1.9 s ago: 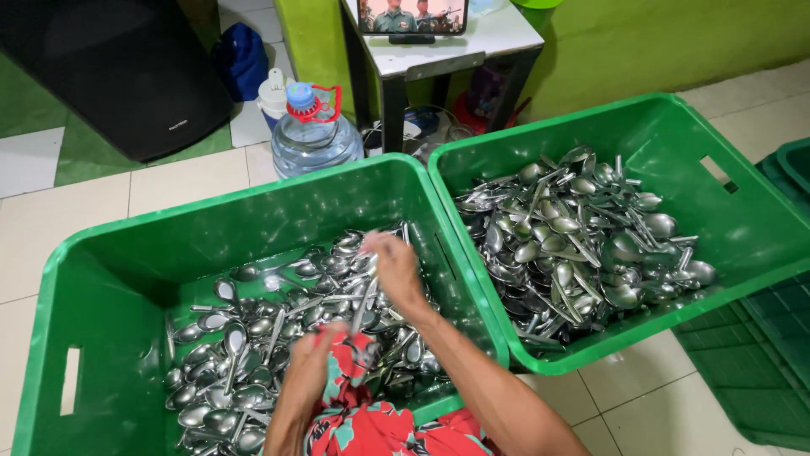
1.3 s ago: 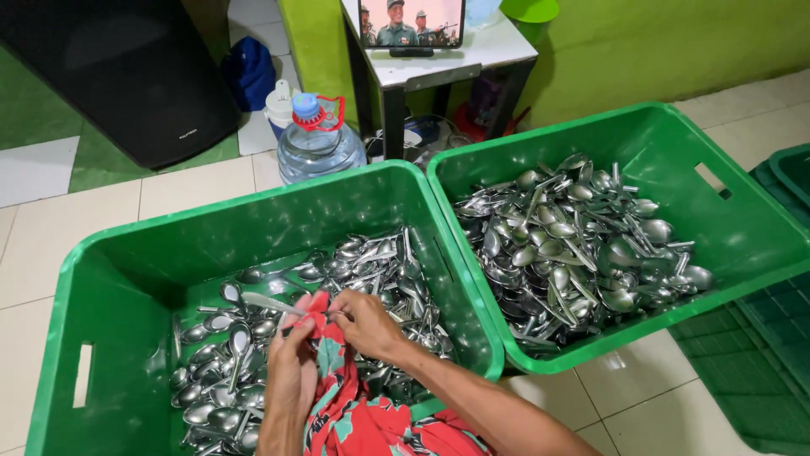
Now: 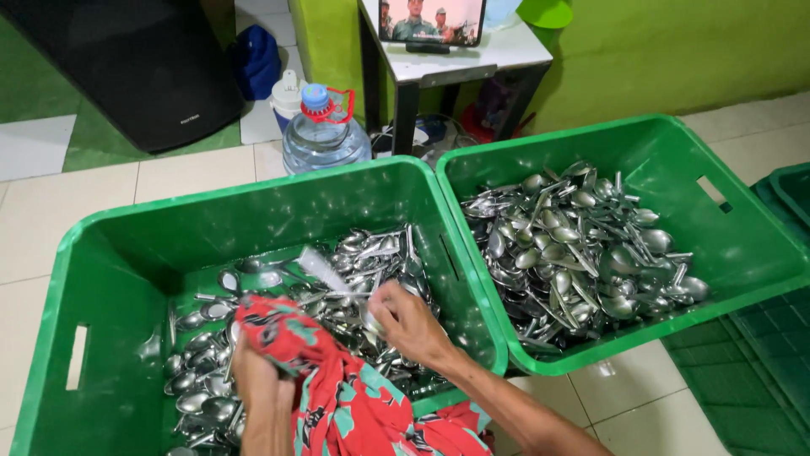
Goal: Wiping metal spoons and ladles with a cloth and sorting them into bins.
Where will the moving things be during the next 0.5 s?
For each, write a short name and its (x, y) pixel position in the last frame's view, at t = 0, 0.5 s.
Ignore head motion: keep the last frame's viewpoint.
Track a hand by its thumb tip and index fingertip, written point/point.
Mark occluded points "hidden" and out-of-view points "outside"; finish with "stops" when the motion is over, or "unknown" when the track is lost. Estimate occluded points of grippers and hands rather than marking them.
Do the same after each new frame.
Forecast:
red floral cloth: (329, 374) (357, 406)
left hand: (264, 326)/(270, 315) (339, 323)/(354, 320)
right hand: (371, 310)/(369, 309) (336, 270)/(332, 272)

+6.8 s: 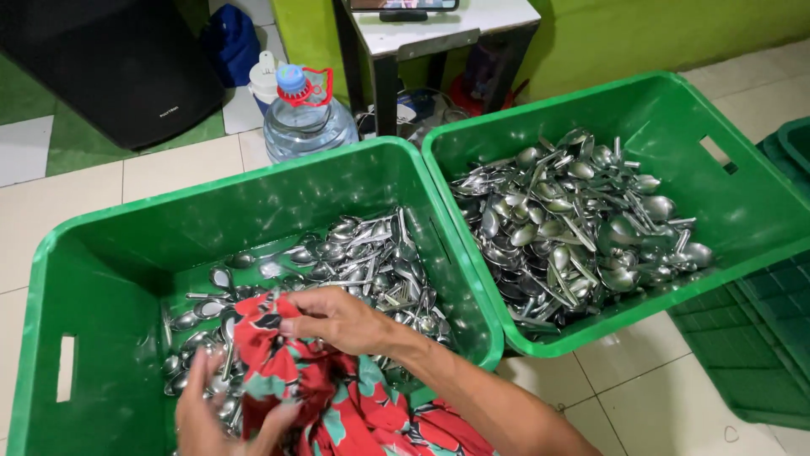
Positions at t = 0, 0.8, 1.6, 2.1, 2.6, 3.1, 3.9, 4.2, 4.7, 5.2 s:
metal spoon: hidden hidden hidden (318, 303) (304, 316) (288, 283) (280, 301) (283, 296) (270, 293) (266, 301)
left hand: (302, 383)/(219, 335) (276, 312)/(290, 360) (284, 311)/(285, 311) (303, 316)/(314, 321) (256, 315)/(268, 322) (276, 333)/(270, 327) (235, 315)/(256, 351) (269, 313)/(284, 344) (276, 305)/(273, 312) (241, 301)/(263, 342)
right hand: (284, 330)/(284, 340) (388, 254)/(382, 265) (324, 274)/(321, 274) (321, 284)/(321, 275) (337, 268)/(323, 268) (322, 298)/(330, 311) (317, 327)/(310, 339) (325, 307)/(320, 323) (316, 306)/(323, 320) (308, 325)/(305, 336)

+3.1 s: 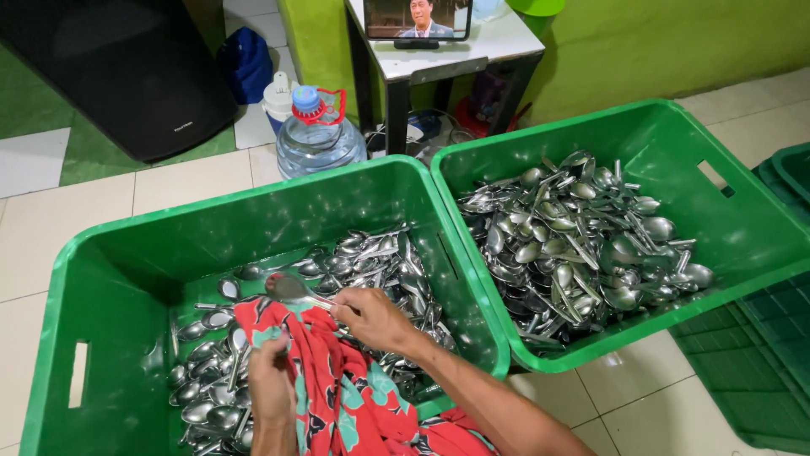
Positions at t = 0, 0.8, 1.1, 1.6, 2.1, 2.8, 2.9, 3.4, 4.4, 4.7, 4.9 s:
red floral cloth: (332, 380) (321, 387) (330, 382) (331, 379) (321, 383) (352, 402) (351, 395) (352, 397) (327, 398) (332, 404) (327, 399)
metal spoon: (301, 293) (293, 311) (296, 305) (285, 302) (280, 310) (329, 314) (334, 302) (328, 277) (276, 320) (296, 305) (285, 322)
left hand: (289, 342)/(282, 336) (249, 324)/(268, 359) (282, 322)/(296, 353) (289, 314)/(286, 321) (255, 310)/(276, 351) (335, 323)/(316, 341) (338, 323)/(325, 346) (338, 328)/(329, 358) (259, 323)/(280, 332) (288, 321)/(310, 344) (264, 319)/(294, 309)
right hand: (334, 307)/(341, 320) (329, 336)/(322, 348) (336, 316)/(332, 333) (329, 315)/(336, 329) (320, 334)/(316, 345) (330, 288)/(331, 296) (336, 281)/(339, 291) (331, 292)/(339, 305) (316, 341)/(290, 321) (318, 338)/(301, 310) (314, 351)/(296, 332)

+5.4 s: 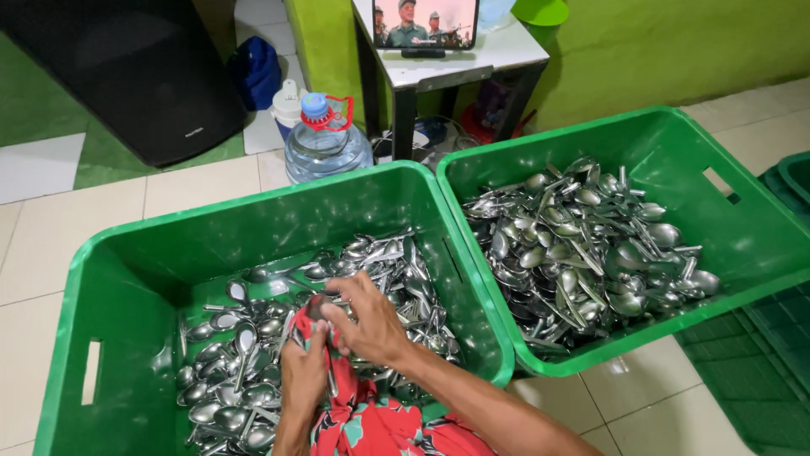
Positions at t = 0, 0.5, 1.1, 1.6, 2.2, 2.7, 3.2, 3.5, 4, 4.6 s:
red floral cloth: (354, 405) (355, 403) (334, 402) (351, 400) (359, 407) (350, 406) (357, 413) (351, 406) (350, 404) (338, 398)
metal spoon: (321, 319) (346, 299) (303, 329) (345, 322) (378, 268) (473, 167) hidden hidden hidden hidden
metal spoon: hidden hidden hidden hidden hidden hidden hidden (408, 258) (315, 315) (334, 287)
left hand: (320, 325)/(337, 351) (332, 331)/(347, 352) (279, 325)/(297, 319) (295, 319)/(329, 343) (334, 333)/(347, 341) (301, 327)/(318, 333) (302, 325)/(319, 333) (298, 327)/(314, 334) (299, 320)/(305, 352) (282, 327)/(268, 341)
right hand: (329, 309)/(327, 295) (356, 269)/(349, 271) (314, 345)/(307, 339) (351, 290)/(349, 297) (393, 253)/(390, 261) (424, 217)/(403, 219) (411, 288)/(408, 291) (402, 287)/(406, 293) (338, 307)/(338, 316) (358, 314)/(358, 323)

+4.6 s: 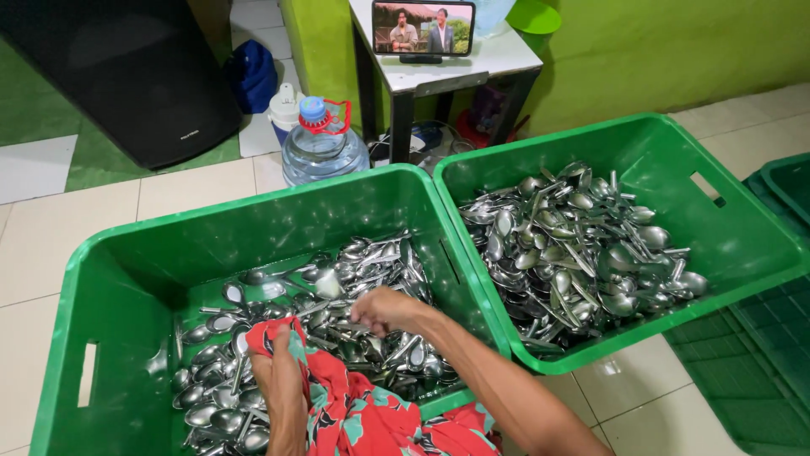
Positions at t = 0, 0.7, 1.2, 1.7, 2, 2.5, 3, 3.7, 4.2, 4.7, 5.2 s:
red floral cloth: (339, 399) (345, 398) (332, 412) (330, 403) (330, 390) (325, 391) (339, 399) (353, 410) (354, 408) (343, 403) (331, 404)
metal spoon: (334, 290) (316, 272) (293, 343) (294, 322) (300, 323) (290, 329) (293, 304) (311, 315) (338, 301) (311, 326) (293, 334)
left hand: (284, 329)/(269, 344) (279, 334)/(258, 344) (256, 340)/(257, 351) (251, 335)/(257, 355) (253, 332)/(256, 328) (251, 334)/(245, 331) (288, 326)/(304, 323) (314, 326)/(324, 326) (333, 335)/(334, 358) (298, 327)/(306, 327) (269, 336)/(280, 334)
right hand: (359, 316)/(358, 325) (349, 300)/(344, 306) (319, 365)/(313, 354) (340, 336)/(334, 341) (339, 328)/(334, 347) (329, 333)/(324, 350) (327, 324)/(324, 343) (326, 308)/(322, 298) (339, 275)/(335, 292) (327, 322)/(319, 324) (321, 344)/(308, 346)

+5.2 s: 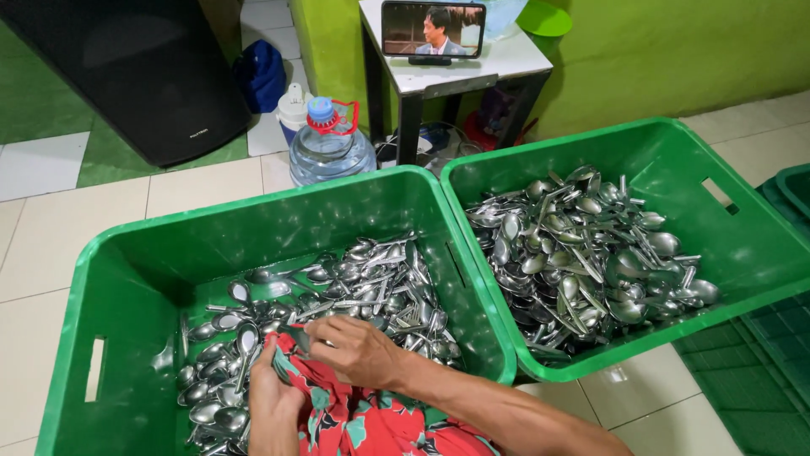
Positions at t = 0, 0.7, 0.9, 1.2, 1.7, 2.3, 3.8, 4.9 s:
red floral cloth: (335, 405) (337, 393) (345, 395) (352, 404) (357, 405) (335, 399) (332, 398) (358, 413)
metal spoon: (299, 334) (325, 299) (312, 315) (308, 322) (345, 319) (305, 327) (308, 291) (343, 328)
left hand: (275, 336)/(286, 334) (276, 331)/(276, 333) (296, 327)/(307, 320) (320, 322)/(328, 320) (323, 331)/(323, 328) (268, 332)/(283, 333) (251, 338)/(250, 356) (341, 337)/(348, 338)
right hand: (327, 345)/(314, 348) (351, 294)/(351, 296) (336, 310)/(340, 318) (326, 312)/(344, 339) (356, 277)/(353, 290) (323, 341)/(310, 331) (337, 317)/(334, 330) (342, 297)/(346, 309)

